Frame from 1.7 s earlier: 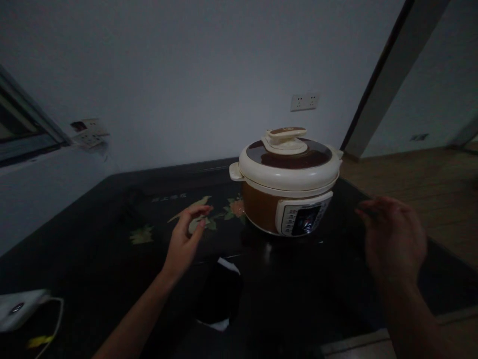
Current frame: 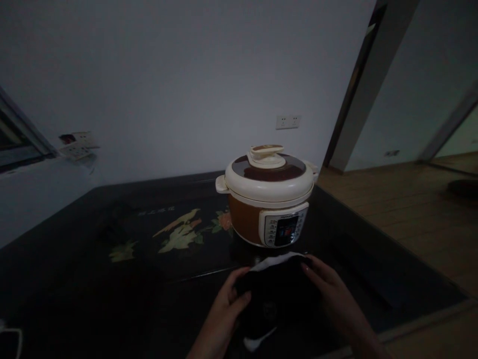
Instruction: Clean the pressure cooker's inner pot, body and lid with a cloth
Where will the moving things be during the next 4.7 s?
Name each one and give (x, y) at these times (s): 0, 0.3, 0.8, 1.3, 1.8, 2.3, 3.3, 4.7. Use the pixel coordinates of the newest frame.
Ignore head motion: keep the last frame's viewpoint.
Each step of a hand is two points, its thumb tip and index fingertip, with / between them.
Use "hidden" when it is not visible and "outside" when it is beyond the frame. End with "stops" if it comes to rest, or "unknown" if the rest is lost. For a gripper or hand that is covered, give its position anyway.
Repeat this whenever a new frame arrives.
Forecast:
black cloth with white edge: (272, 299) (292, 278) stops
left hand: (253, 290)/(252, 268) (266, 277)/(270, 252) (267, 296)/(275, 270) (269, 294)/(272, 267) (206, 248)/(224, 247) (217, 254)/(231, 259) (217, 251)/(230, 257) (210, 246)/(222, 254)
right hand: (302, 263)/(295, 256) (314, 256)/(311, 251) (304, 272)/(299, 254) (309, 272)/(303, 256) (203, 252)/(205, 274) (214, 256)/(209, 265) (215, 252)/(207, 261) (383, 285)/(383, 280)

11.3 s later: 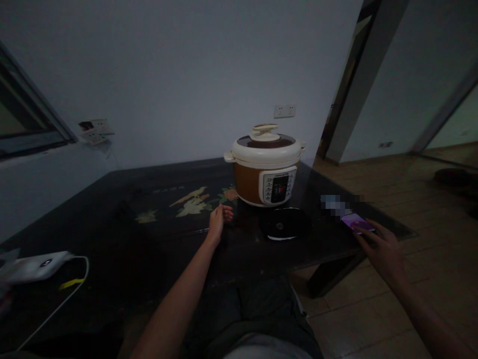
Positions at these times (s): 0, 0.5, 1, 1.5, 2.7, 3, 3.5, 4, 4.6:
right hand: (357, 233)/(355, 227) (357, 234)/(355, 226) (358, 233)/(359, 223) (358, 234)/(365, 224) stops

